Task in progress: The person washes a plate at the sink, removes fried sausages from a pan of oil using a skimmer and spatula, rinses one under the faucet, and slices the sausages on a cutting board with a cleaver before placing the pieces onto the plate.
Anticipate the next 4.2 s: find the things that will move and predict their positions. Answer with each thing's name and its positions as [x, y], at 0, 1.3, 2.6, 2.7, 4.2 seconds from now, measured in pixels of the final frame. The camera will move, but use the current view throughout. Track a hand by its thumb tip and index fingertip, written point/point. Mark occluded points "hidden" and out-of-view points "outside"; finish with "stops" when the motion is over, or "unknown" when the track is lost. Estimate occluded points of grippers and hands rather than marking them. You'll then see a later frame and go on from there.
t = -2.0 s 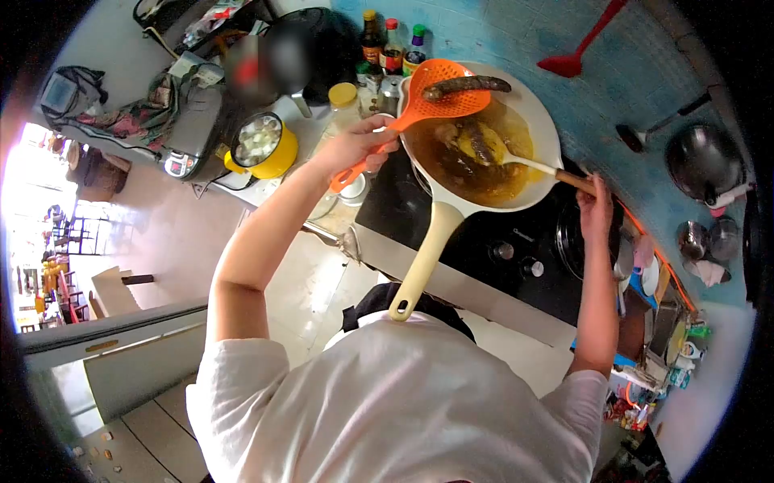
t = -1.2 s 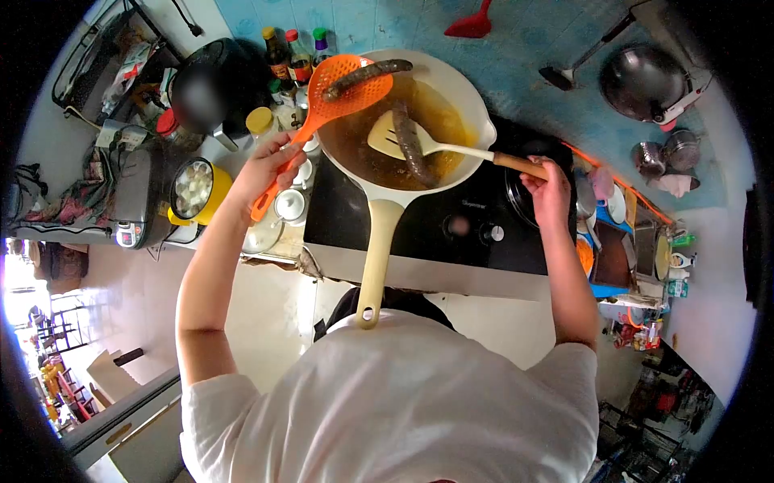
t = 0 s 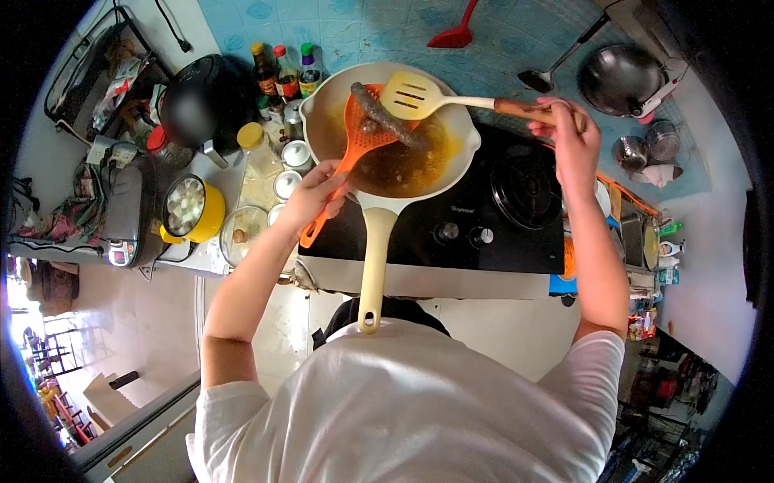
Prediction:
orange plastic skimmer: [360, 135] [355, 109] [472, 194] [489, 196] [682, 264]
cream slotted spatula with wooden handle: [460, 101] [493, 147] [521, 168] [529, 167] [674, 275]
curved dark sausage: [370, 123] [413, 75] [496, 132] [510, 136] [681, 256]
straighter dark sausage: [387, 118] [385, 95] [473, 154] [489, 156] [677, 258]
left hand: [342, 175]/[350, 168] [301, 154]/[316, 147] [421, 217]/[426, 211] [433, 218]/[438, 214] [666, 261]/[665, 260]
right hand: [555, 101]/[543, 101] [529, 204]/[534, 195] [577, 168]/[565, 170] [585, 171]/[573, 172] [679, 295]/[677, 292]

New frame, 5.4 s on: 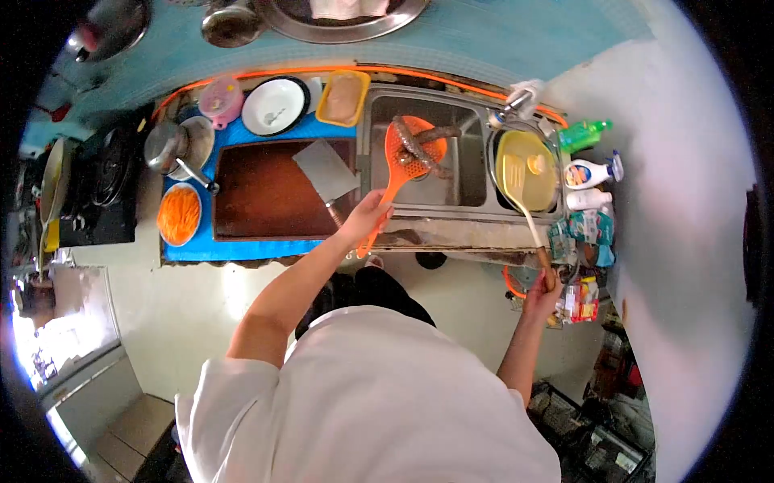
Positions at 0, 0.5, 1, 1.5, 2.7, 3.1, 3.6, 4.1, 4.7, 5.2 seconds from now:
orange plastic skimmer: [404, 164] [420, 155] [429, 149] [420, 156] stops
cream slotted spatula with wooden handle: [527, 217] [530, 231] [535, 244] [524, 244] [36, 181] [47, 194] [50, 207] hidden hidden hidden
curved dark sausage: [432, 135] [440, 132] [452, 132] [442, 141] hidden hidden hidden [442, 138] stops
straighter dark sausage: [414, 145] [430, 143] [442, 137] [431, 145] hidden hidden hidden [433, 146] stops
left hand: [390, 203]/[395, 195] [414, 182]/[416, 182] [416, 169]/[418, 168] [401, 176]/[399, 174] [43, 184]/[47, 184] [49, 215]/[48, 218] [47, 215]/[43, 224] [227, 166]/[238, 168] [460, 130]/[470, 131] [459, 129]/[470, 127]
right hand: [559, 277]/[554, 271] [566, 293]/[561, 285] [570, 303]/[564, 296] [564, 300]/[559, 293] [60, 221]/[66, 194] [213, 217]/[215, 201] [431, 242]/[435, 235] [519, 161]/[518, 158] [505, 117]/[508, 111] [498, 119]/[503, 115]

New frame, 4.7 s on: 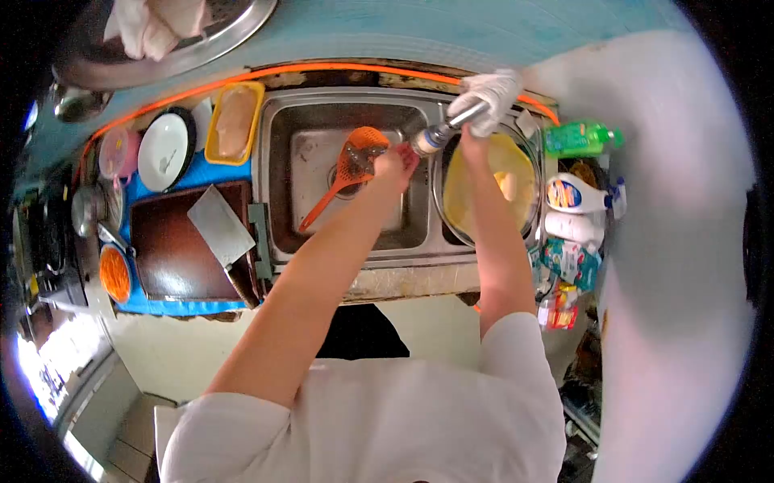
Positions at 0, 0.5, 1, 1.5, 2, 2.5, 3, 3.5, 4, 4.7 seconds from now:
straighter dark sausage: [359, 159] [359, 159] [359, 159] [359, 159] [359, 159] [356, 158] [375, 172] [390, 150] [393, 171] [411, 151]
left hand: [392, 143]/[406, 144] [391, 142]/[407, 138] [394, 143]/[405, 139] [396, 147]/[403, 141] [383, 164]/[392, 162] [378, 162]/[378, 158] [351, 161]/[351, 154] [381, 165]/[373, 155] [386, 188]/[374, 176] [414, 167]/[401, 151]
right hand: [462, 118]/[469, 109] [454, 118]/[462, 111] [450, 122]/[459, 117] [413, 160]/[422, 128] [404, 135]/[416, 120] [415, 139]/[425, 123] [419, 144]/[427, 129] [413, 174]/[412, 171] [409, 136]/[401, 143] [420, 134]/[412, 129]

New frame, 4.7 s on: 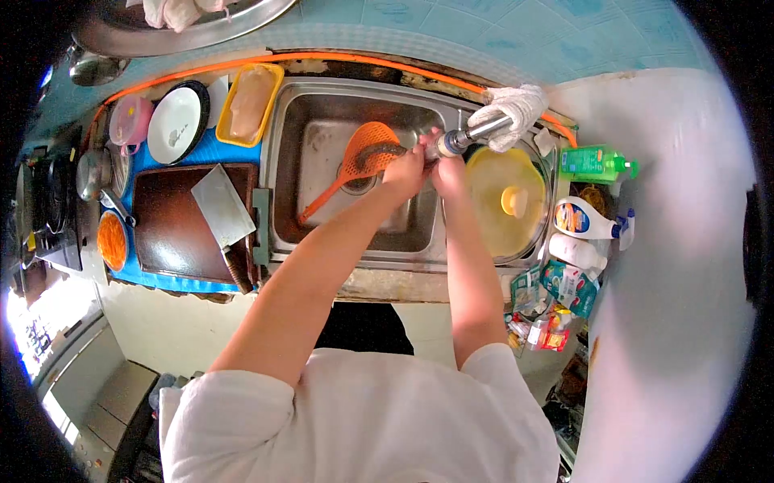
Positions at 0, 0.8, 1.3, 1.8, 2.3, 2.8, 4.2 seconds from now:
curved dark sausage: [379, 149] [379, 149] [379, 149] [373, 150] [382, 149] [404, 173] [395, 148]
straighter dark sausage: [427, 155] [391, 146] [358, 159] [192, 176] [158, 206] [154, 221] [154, 221]
left hand: [427, 171]/[416, 153] [365, 120]/[381, 125] [353, 175]/[349, 160] [177, 209]/[170, 179] [160, 220]/[147, 208] [418, 176]/[402, 162] [391, 162]/[386, 165]
right hand: [438, 139]/[431, 132] [417, 159]/[408, 150] [386, 183]/[390, 179] [362, 146]/[373, 160] [388, 146]/[379, 148] [408, 179]/[404, 174] [393, 137]/[404, 136]

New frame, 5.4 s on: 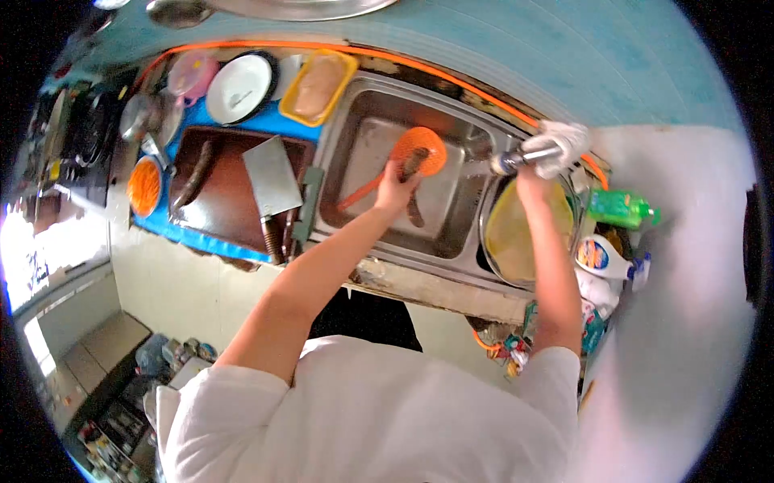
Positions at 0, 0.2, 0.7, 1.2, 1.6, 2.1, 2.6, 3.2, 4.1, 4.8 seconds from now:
curved dark sausage: [408, 179] [402, 182] [409, 168] [422, 185] [229, 191] [213, 181] [203, 208] [239, 196] [204, 206] [212, 198]
steel cleaver: [272, 179] [272, 179] [272, 179] [272, 179] [272, 179] [272, 177] [288, 173] [304, 169] [285, 173] [281, 169]
left hand: [418, 175]/[406, 165] [414, 173]/[402, 168] [407, 175]/[406, 171] [196, 175]/[181, 155] [181, 195]/[174, 178] [215, 213]/[208, 187] [194, 201]/[190, 186] [226, 220]/[231, 198] [197, 195]/[208, 187] [213, 190]/[215, 199]
right hand: [527, 155]/[535, 143] [528, 160]/[536, 152] [407, 187]/[419, 171] [411, 192]/[432, 190] [219, 192]/[240, 190] [249, 221]/[254, 211] [271, 222]/[284, 202] [286, 214]/[299, 212] [265, 212]/[274, 205] [263, 208]/[272, 203]

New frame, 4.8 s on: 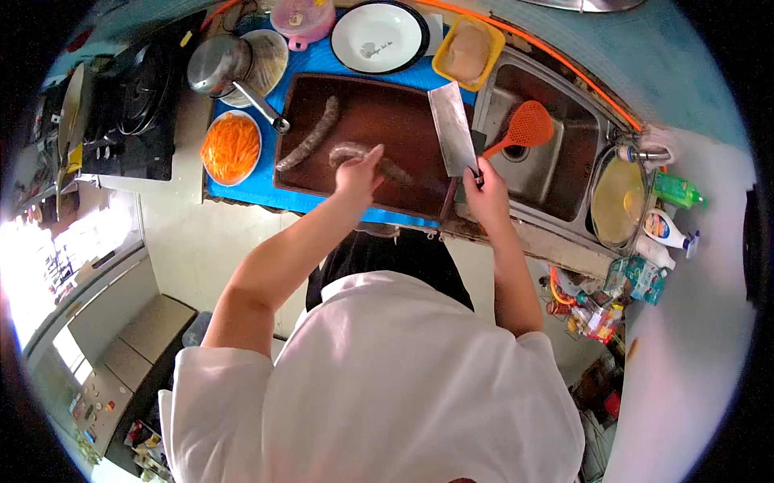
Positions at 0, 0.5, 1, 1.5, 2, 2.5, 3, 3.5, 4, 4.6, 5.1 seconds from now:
curved dark sausage: [370, 156] [388, 146] [388, 147] [398, 137] [392, 142] [405, 156] stops
steel cleaver: [453, 130] [456, 142] [434, 142] [474, 142] [451, 142] [419, 142] [414, 167] [417, 177] [417, 171] [416, 168] [421, 175]
left hand: [379, 147]/[366, 158] [376, 150]/[379, 134] [373, 151]/[385, 132] [395, 141]/[393, 127] [358, 150]/[358, 141] [388, 166]/[409, 158] [389, 168]/[407, 161] [389, 166]/[403, 162] stops
right hand: [465, 171]/[471, 166] [469, 181]/[477, 183] [450, 177]/[458, 182] [479, 181]/[483, 183] [462, 182]/[470, 184] [440, 187]/[443, 176] [441, 215]/[444, 210] [441, 234]/[445, 227] [440, 224]/[443, 220] [440, 223]/[443, 219] [447, 222]/[450, 218]

